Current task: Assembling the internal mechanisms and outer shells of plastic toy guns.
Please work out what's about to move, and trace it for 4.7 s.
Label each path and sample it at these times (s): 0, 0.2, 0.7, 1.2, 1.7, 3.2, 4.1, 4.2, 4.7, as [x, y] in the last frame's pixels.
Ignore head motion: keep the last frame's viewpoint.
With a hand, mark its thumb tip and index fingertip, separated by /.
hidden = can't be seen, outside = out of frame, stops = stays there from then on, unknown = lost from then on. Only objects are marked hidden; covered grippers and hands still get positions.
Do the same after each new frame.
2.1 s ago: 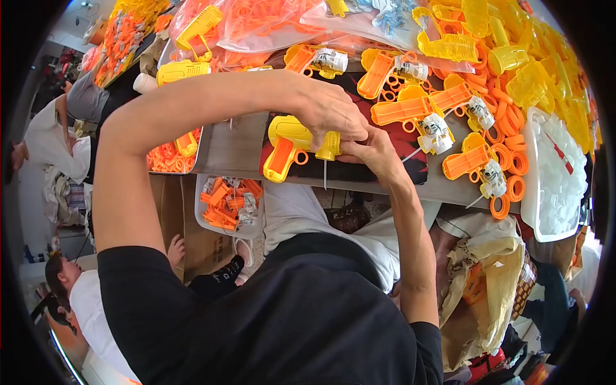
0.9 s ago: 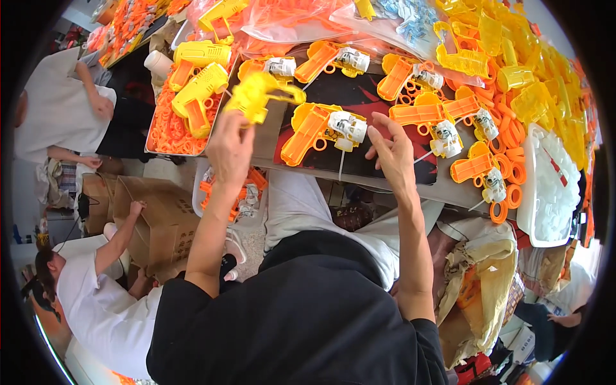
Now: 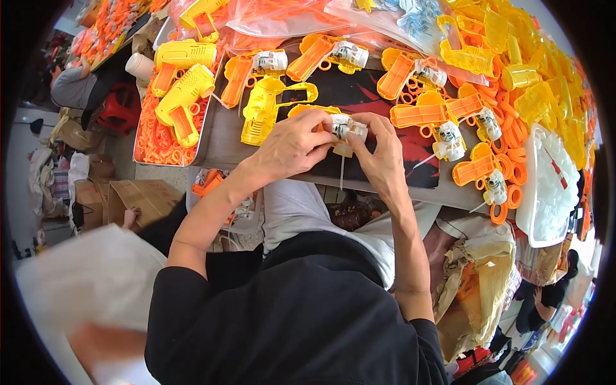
toy gun assembly with orange grip and white motor: [321, 129] [321, 126] [321, 127] [315, 136] [320, 139] [308, 145] stops
yellow toy gun shell half: [266, 105] [266, 105] [266, 105] [268, 104] [203, 2] hidden outside stops
yellow toy gun shell half: hidden hidden hidden hidden hidden [314, 120] [323, 130] stops
left hand: [324, 149]/[332, 141] [321, 152]/[330, 142] [317, 154]/[331, 142] [246, 128]/[240, 120] [189, 26]/[189, 27] [285, 91]/[292, 103] [316, 147]/[340, 111] stops
right hand: [347, 136]/[354, 118] [339, 133]/[347, 115] [342, 135]/[345, 118] [350, 128]/[356, 112] [372, 133]/[370, 125] [380, 122]/[369, 118] [349, 153]/[361, 105] [349, 154]/[360, 105] [347, 153]/[356, 106]

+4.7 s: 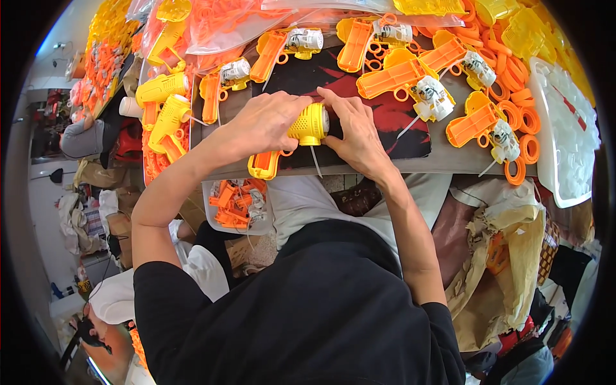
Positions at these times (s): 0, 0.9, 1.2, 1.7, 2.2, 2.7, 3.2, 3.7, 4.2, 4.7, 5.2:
toy gun assembly with orange grip and white motor: [284, 138] [284, 139] [285, 141] [283, 140] [286, 144] [286, 143] [284, 143] [306, 129] [323, 130] stops
yellow toy gun shell half: [296, 125] [297, 124] [298, 126] [297, 125] [301, 129] [299, 127] [298, 128] [315, 118] [325, 121] stops
left hand: [291, 140]/[309, 100] [289, 144]/[305, 101] [291, 146]/[307, 103] [289, 146]/[308, 102] [290, 149]/[310, 104] [293, 149]/[309, 101] [296, 145]/[311, 100] [317, 128]/[344, 84] [301, 129]/[283, 103] [307, 129]/[286, 102] [311, 134]/[287, 101]
right hand: [328, 138]/[321, 89] [327, 139]/[318, 97] [327, 140]/[317, 97] [326, 141]/[317, 98] [328, 143]/[318, 100] [328, 143]/[319, 96] [328, 140]/[319, 96] [323, 132]/[337, 95] [346, 144]/[360, 105] [344, 141]/[355, 107] [346, 141]/[355, 108]

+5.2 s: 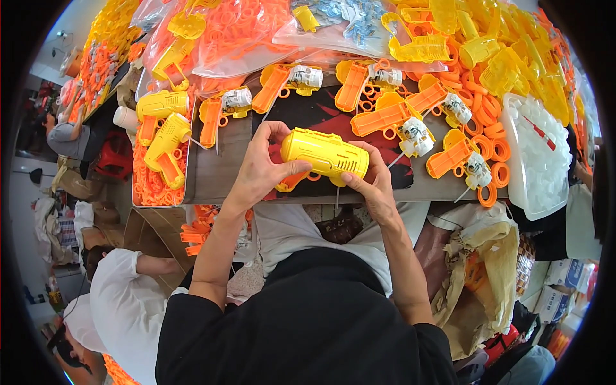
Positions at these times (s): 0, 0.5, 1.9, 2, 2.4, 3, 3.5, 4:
toy gun assembly with orange grip and white motor: [318, 162] [321, 165] [329, 169] [324, 173] [318, 173] [297, 127] [309, 140] [309, 141]
yellow toy gun shell half: [323, 155] [325, 161] [329, 172] [325, 176] [318, 177] [282, 119] [295, 136] [296, 137]
left hand: [311, 165]/[290, 133] [312, 168]/[299, 124] [332, 187]/[326, 146] [325, 190]/[320, 148] [306, 194]/[297, 139] [307, 147]/[292, 100] [297, 121]/[312, 118] [297, 129]/[308, 122]
right hand: [342, 173]/[349, 144] [340, 186]/[352, 148] [325, 180]/[331, 147] [331, 182]/[336, 146] [341, 196]/[354, 137] [350, 191]/[361, 140] [335, 185]/[346, 135] [338, 190]/[344, 136]

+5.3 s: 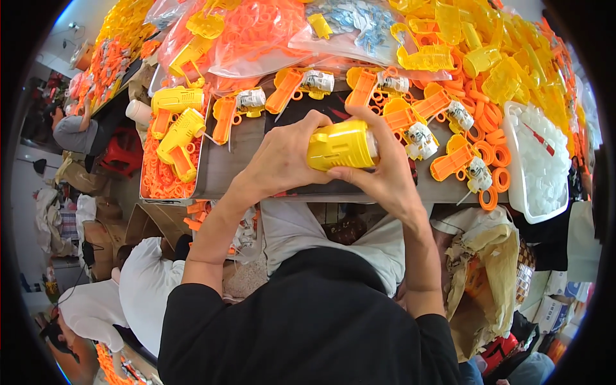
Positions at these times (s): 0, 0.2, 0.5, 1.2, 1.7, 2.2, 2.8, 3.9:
toy gun assembly with orange grip and white motor: [337, 149] [348, 155] [337, 164] [344, 166] [299, 137] [205, 64] [166, 56] hidden
yellow toy gun shell half: [339, 154] [353, 154] [334, 168] [345, 167] [287, 138] [207, 56] [169, 55] hidden
left hand: [332, 173]/[324, 123] [327, 181]/[315, 105] [341, 187]/[327, 144] [327, 176]/[329, 120] [306, 158]/[297, 106] [223, 67]/[187, 55] [168, 41]/[153, 57] [207, 49]/[199, 44]
right hand: [335, 171]/[360, 110] [366, 173]/[382, 134] [342, 188]/[368, 129] [352, 185]/[367, 123] [357, 172]/[355, 143] [349, 165]/[343, 155] [353, 167]/[346, 161] [353, 167]/[347, 161]

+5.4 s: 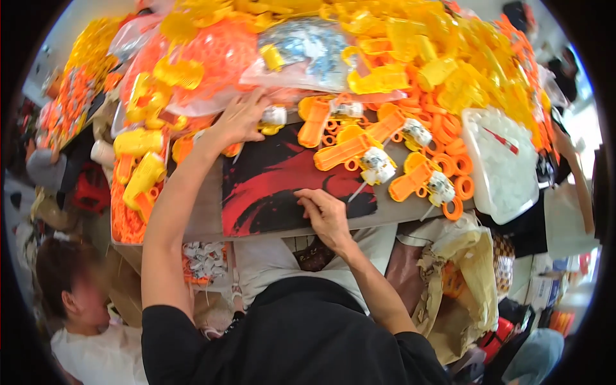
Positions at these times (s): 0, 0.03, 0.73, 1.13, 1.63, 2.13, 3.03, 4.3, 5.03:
toy gun assembly with orange grip and white motor: [254, 125] [255, 122] [254, 172] [252, 173] [260, 167] [260, 163] [267, 162] [258, 164] [260, 161]
small translucent white cap: hidden hidden hidden hidden [297, 200] [292, 191] [297, 184] [279, 194] [270, 191]
left hand: [260, 134]/[273, 100] [257, 133]/[270, 101] [263, 185]/[267, 145] [250, 211]/[257, 197] [270, 207]/[267, 200] [261, 212]/[262, 206] [285, 185]/[284, 179] [280, 199]/[278, 183] [278, 197]/[277, 178]
right hand: [303, 200]/[297, 193] [303, 201]/[297, 193] [487, 149]/[487, 143] [482, 137]/[482, 132] [308, 198]/[307, 183] [309, 187]/[299, 171] [314, 176]/[297, 172] [284, 197]/[286, 189] [280, 158]/[285, 140]

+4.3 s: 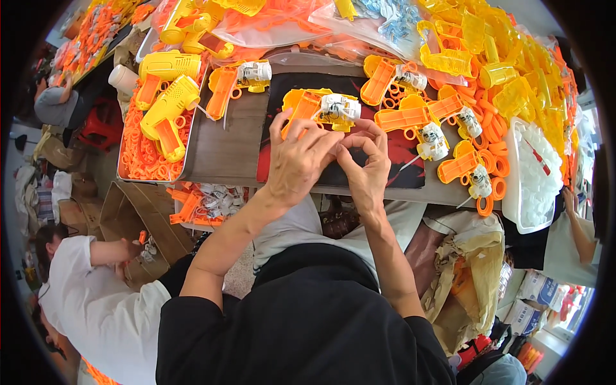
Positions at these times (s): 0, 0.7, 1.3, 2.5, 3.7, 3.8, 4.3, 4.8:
small translucent white cap: [342, 146] [328, 142] [336, 135] [349, 127] [343, 128] [343, 128] [349, 123] [343, 128]
left hand: [332, 153]/[337, 135] [327, 151]/[332, 130] [325, 139]/[328, 125] [330, 133]/[342, 127] [321, 128]/[329, 114] [318, 127]/[322, 110] [330, 124]/[332, 113] [319, 130]/[324, 121]
right hand: [337, 151]/[341, 143] [337, 110]/[345, 93] [333, 108]/[338, 92] [338, 106]/[336, 92] [333, 112]/[338, 98] [332, 112]/[339, 99] [340, 147]/[347, 149] [444, 92]/[445, 86]

